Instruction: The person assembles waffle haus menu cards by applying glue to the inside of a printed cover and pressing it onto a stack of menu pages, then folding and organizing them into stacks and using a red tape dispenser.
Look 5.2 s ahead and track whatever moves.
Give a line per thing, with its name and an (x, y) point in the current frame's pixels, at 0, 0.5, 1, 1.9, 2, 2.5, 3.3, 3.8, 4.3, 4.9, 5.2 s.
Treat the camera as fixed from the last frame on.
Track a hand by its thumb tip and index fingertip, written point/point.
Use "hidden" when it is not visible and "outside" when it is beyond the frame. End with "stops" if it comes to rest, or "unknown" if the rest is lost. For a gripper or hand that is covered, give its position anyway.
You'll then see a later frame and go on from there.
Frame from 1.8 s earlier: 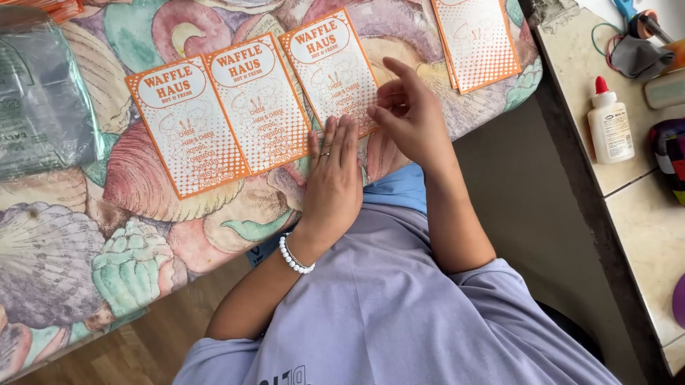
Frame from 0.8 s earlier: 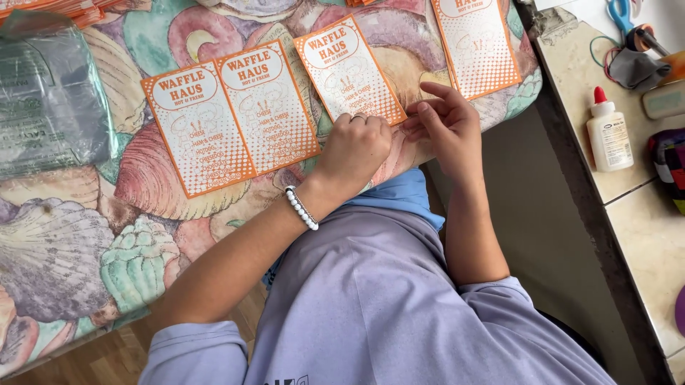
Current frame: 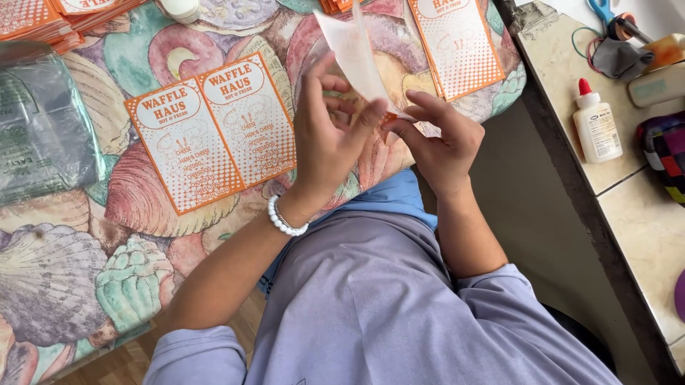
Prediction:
orange and white Waffle Haus paper sleeve: (358, 62) (367, 84) (366, 73) (370, 59) (370, 62) (368, 73) (369, 78) (370, 79) (372, 81) (371, 82) (369, 89)
white glue bottle with red tip: (596, 126) (596, 126) (590, 117) outside (586, 116) (396, 123) (383, 124) (405, 110) (420, 101) (439, 99) (522, 99)
left hand: (382, 106)/(336, 59) (333, 131)/(351, 107) (343, 134)/(354, 101) (366, 124)/(387, 84) (372, 129)/(385, 85) (342, 143)/(358, 106) (345, 145)/(361, 106) (347, 145)/(362, 105) (346, 142)/(361, 104) (345, 145)/(359, 107) (348, 89)/(342, 85)
right hand: (384, 122)/(413, 100) (424, 81)/(438, 72) (560, 123)/(607, 99) outside (582, 120)/(601, 124) (378, 127)/(397, 135) (376, 121)/(393, 136) (408, 101)/(417, 118) (425, 90)/(437, 97) (441, 91)/(455, 99) (526, 94)/(542, 95)

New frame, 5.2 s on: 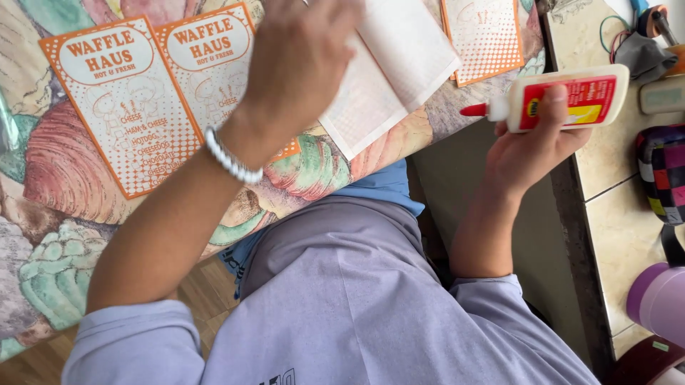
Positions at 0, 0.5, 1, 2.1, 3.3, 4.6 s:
orange and white Waffle Haus paper sleeve: (380, 62) (392, 42) (357, 53) (362, 65) (361, 65) (379, 53)
white glue bottle with red tip: (559, 101) (599, 108) (489, 109) (418, 100) (463, 64) (639, 122)
left hand: (354, 59)/(347, 53) (358, 2)/outside (315, 86)/(324, 68) (340, 127)/(315, 82) (336, 124)/(310, 87) (353, 44)/outside
right hand: (559, 93)/(570, 93) (602, 99)/(581, 109) (472, 96)/(485, 102) (399, 91)/(412, 105) (448, 52)/(463, 59) (649, 116)/(649, 120)

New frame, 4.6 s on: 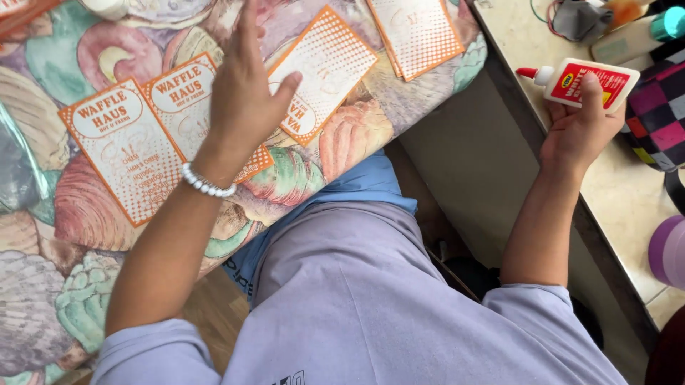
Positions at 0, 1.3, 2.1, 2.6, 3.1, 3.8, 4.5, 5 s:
orange and white Waffle Haus paper sleeve: (319, 75) (350, 170) (306, 203) (310, 196) (335, 188) (347, 175) (346, 169) (319, 158)
white glue bottle with red tip: (584, 84) (564, 100) stops
left hand: (298, 73)/(256, 4) (311, 140)/(301, 133) (320, 185)/(318, 185) (254, 203)/(253, 186) (284, 169)/(276, 163) (275, 169)/(272, 160) (276, 167)/(273, 160) (297, 180)/(280, 145)
right hand: (590, 77)/(596, 81) (362, 146)/(432, 63) (329, 177)/(329, 172) (363, 188)/(398, 99) (396, 167)/(445, 73) (420, 118)/(469, 59) (420, 115)/(458, 65) (346, 100)/(347, 85)

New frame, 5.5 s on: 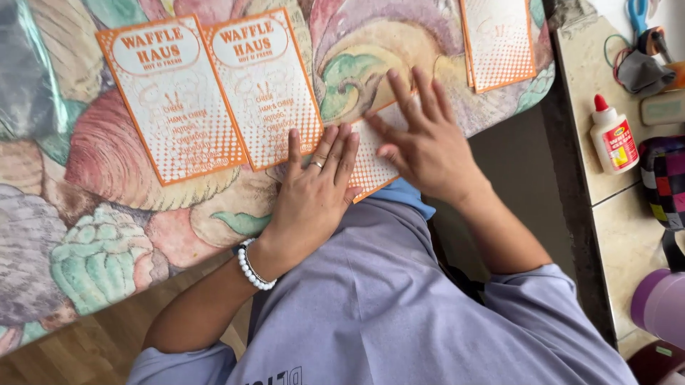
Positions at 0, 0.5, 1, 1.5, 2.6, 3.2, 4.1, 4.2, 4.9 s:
orange and white Waffle Haus paper sleeve: (371, 150) (387, 144) (410, 145) (507, 28) stops
orange and white Waffle Haus paper sleeve: (264, 89) (264, 89) (264, 89) (270, 84) (367, 42) (335, 46) (338, 68) (356, 69) (379, 72)
left hand: (363, 189)/(358, 135) (361, 190)/(355, 133) (400, 198)/(385, 147) (300, 166)/(305, 139) (344, 134)/(369, 118) (355, 142)/(373, 89) (310, 157)/(322, 127) (319, 148)/(336, 120) (328, 141)/(341, 112)
right hand: (375, 157)/(362, 112) (428, 114)/(419, 84) (434, 165)/(475, 126) (543, 17)/outside (351, 96)/(394, 34) (335, 126)/(307, 121) (367, 144)/(359, 101) (385, 140)/(379, 99) (584, 165)/(631, 132)

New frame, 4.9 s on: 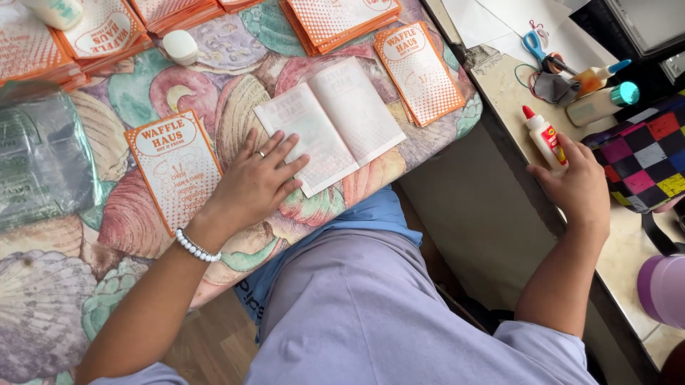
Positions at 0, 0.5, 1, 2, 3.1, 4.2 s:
white glue bottle with red tip: (547, 141) (562, 141) (481, 121) (345, 176) (372, 161) (395, 149)
left hand: (300, 183)/(307, 159) (304, 178)/(310, 158) (314, 182)/(315, 155) (314, 193)/(316, 148) stops
right hand: (532, 168)/(561, 134) (555, 148)/(567, 139) (472, 121)/(485, 116) (335, 173)/(349, 181) (362, 156)/(379, 170) (394, 139)/(404, 147)

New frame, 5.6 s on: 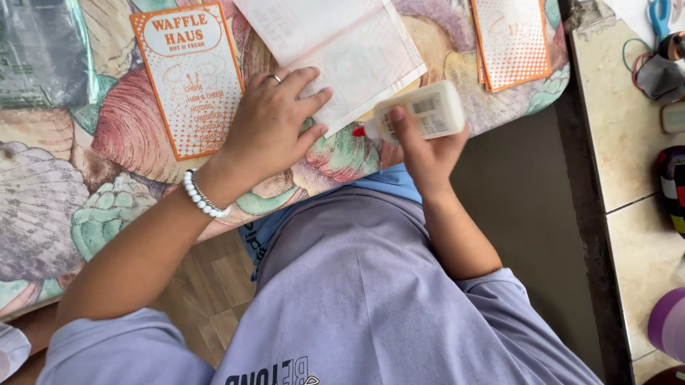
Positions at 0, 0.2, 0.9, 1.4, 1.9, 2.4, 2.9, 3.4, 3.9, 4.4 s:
orange and white Waffle Haus paper sleeve: (330, 48) (336, 46) (338, 53) (339, 57) (340, 57) (340, 57) (339, 49) (325, 25) (334, 34) (386, 77)
white glue bottle with red tip: (416, 114) (381, 117) (421, 96) (446, 78) (462, 69) (486, 55) (539, 50) (632, 122) (621, 120) (621, 122)
left hand: (327, 127)/(330, 91) (324, 131)/(328, 95) (321, 129)/(325, 95) (320, 129)/(325, 95) (320, 127)/(324, 95) (318, 128)/(324, 94) (323, 128)/(323, 87) (312, 1)/outside outside (353, 83)/(387, 48)
right hand: (397, 109)/(409, 112) (359, 111)/(375, 112) (398, 87)/(416, 98) (424, 68)/(444, 73) (444, 59)/(459, 63) (470, 44)/(490, 46) (555, 44)/(551, 29) (641, 119)/(669, 123) (647, 116)/(672, 122) (641, 116)/(675, 119)

